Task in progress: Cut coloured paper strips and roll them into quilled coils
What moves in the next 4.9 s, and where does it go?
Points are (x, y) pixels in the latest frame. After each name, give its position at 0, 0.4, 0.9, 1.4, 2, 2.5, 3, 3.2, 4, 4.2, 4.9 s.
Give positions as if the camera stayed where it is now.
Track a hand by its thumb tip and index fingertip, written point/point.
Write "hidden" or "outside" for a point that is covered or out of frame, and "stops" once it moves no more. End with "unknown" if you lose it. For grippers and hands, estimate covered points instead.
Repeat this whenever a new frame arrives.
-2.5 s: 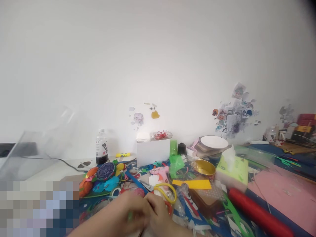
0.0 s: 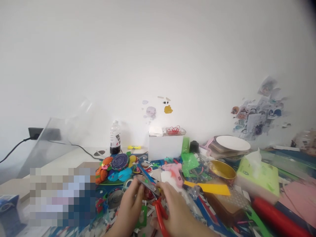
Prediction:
red and yellow scissors: (157, 200) (158, 200) (158, 200) (159, 198) (160, 194) (159, 194) (158, 199) stops
small green paper piece: hidden hidden hidden hidden hidden (134, 172) hidden hidden hidden (146, 183) (147, 185)
left hand: (144, 184)/(147, 189) (145, 185)/(149, 187) (145, 183)/(145, 195) (144, 181)/(145, 189) (137, 172)/(138, 177) (137, 173)/(138, 177) (143, 177)/(143, 182) (143, 178)/(143, 183) (149, 184)/(150, 190) (148, 184)/(150, 190) (150, 187)/(151, 192)
right hand: (158, 220)/(155, 187) (158, 221)/(154, 187) (157, 218)/(154, 187) (157, 214)/(154, 186) (161, 202)/(157, 182) (160, 202)/(156, 184) (159, 209)/(155, 186) (160, 212)/(156, 186) (160, 210)/(157, 185) (159, 211)/(156, 186) (158, 215)/(155, 189)

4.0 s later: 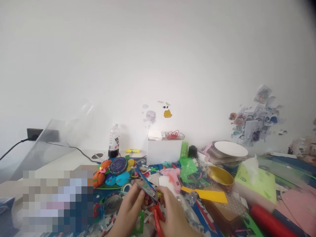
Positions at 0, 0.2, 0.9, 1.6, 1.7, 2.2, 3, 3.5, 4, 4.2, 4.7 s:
left hand: (147, 188)/(149, 195) (147, 188)/(149, 194) (148, 191)/(149, 197) (147, 189)/(147, 198) (147, 189)/(148, 197) (144, 187)/(144, 199) (140, 186)/(142, 194) (137, 184)/(137, 195) (139, 184)/(139, 195) (138, 183)/(139, 193) (135, 181)/(137, 188)
right hand: (157, 215)/(155, 190) (157, 217)/(154, 191) (155, 221)/(153, 194) (155, 218)/(153, 193) (155, 217)/(153, 193) (156, 224)/(152, 195) (153, 219)/(151, 196) (154, 217)/(151, 197) (153, 214)/(152, 198) (153, 216)/(152, 198) (153, 217)/(150, 196)

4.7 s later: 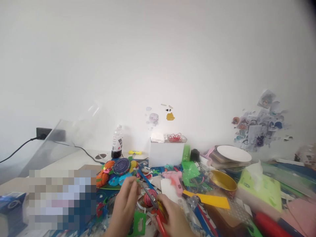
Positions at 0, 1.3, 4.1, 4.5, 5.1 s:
red and yellow scissors: (157, 209) (163, 206) (175, 181) (175, 179) (170, 188)
small red paper piece: hidden hidden hidden (149, 171) (146, 179)
left hand: (139, 181)/(140, 188) (155, 204)/(155, 212) (156, 175)/(155, 172) (155, 166)/(153, 163) (151, 179)/(148, 178)
right hand: (155, 218)/(152, 198) (156, 213)/(157, 194) (178, 189)/(178, 170) (178, 190)/(179, 170) (165, 199)/(169, 176)

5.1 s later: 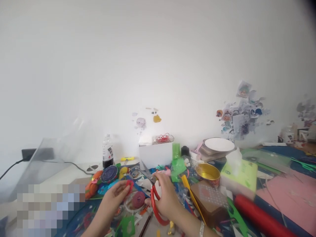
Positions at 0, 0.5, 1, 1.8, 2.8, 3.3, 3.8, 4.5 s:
red and yellow scissors: (155, 188) (147, 204) (147, 207) (144, 211) (144, 212) (145, 210) (145, 212) (146, 208)
small red paper piece: (130, 184) (126, 191) (125, 197) (122, 196) (122, 198) (121, 199) (124, 198) (124, 195)
left hand: (133, 183)/(133, 183) (129, 193)/(129, 191) (132, 195)/(132, 192) (127, 194)/(126, 197) (127, 196)/(125, 198) (124, 198)/(123, 199) (123, 197)/(120, 205) (124, 196)/(120, 199)
right hand: (150, 199)/(153, 177) (148, 214)/(144, 192) (143, 222)/(143, 194) (136, 233)/(137, 199) (134, 233)/(137, 199) (134, 234)/(137, 198) outside/(137, 201) (137, 226)/(139, 197)

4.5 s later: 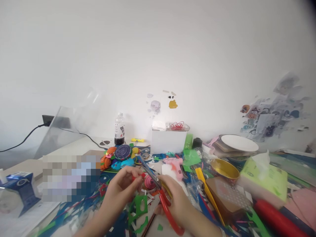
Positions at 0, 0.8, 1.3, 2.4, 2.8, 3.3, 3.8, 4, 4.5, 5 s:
red and yellow scissors: (162, 192) (159, 196) (159, 195) (158, 195) (159, 192) (159, 194) (159, 193) (159, 192) (159, 191) (171, 176)
small red paper piece: (141, 176) (137, 180) (142, 178) (136, 178) (137, 175) (134, 175) (135, 176) (135, 176) (133, 173) (136, 175)
left hand: (141, 176)/(137, 179) (143, 178)/(138, 183) (143, 177)/(139, 180) (142, 176)/(138, 178) (141, 174)/(138, 175) (140, 173)/(130, 175) (141, 174)/(132, 176) (140, 173)/(131, 175) (139, 171)/(136, 168) (143, 172)/(143, 177)
right hand: (153, 207)/(154, 179) (150, 214)/(151, 182) (152, 208)/(151, 181) (152, 208)/(152, 180) (153, 204)/(153, 181) (153, 205)/(153, 181) (152, 205)/(153, 181) (153, 201)/(153, 180) (155, 199)/(155, 179) (174, 178)/(172, 164)

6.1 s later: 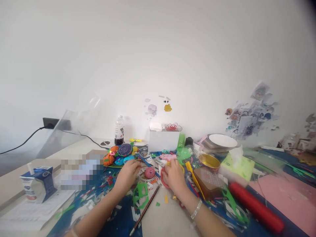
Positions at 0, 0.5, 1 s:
dark red pencil: (146, 209) (146, 215) (151, 217)
left hand: (140, 167)/(143, 168) (141, 172)/(139, 177) (143, 187)/(142, 190)
right hand: (166, 169)/(166, 169) (153, 194)/(155, 198) (155, 197)/(153, 199)

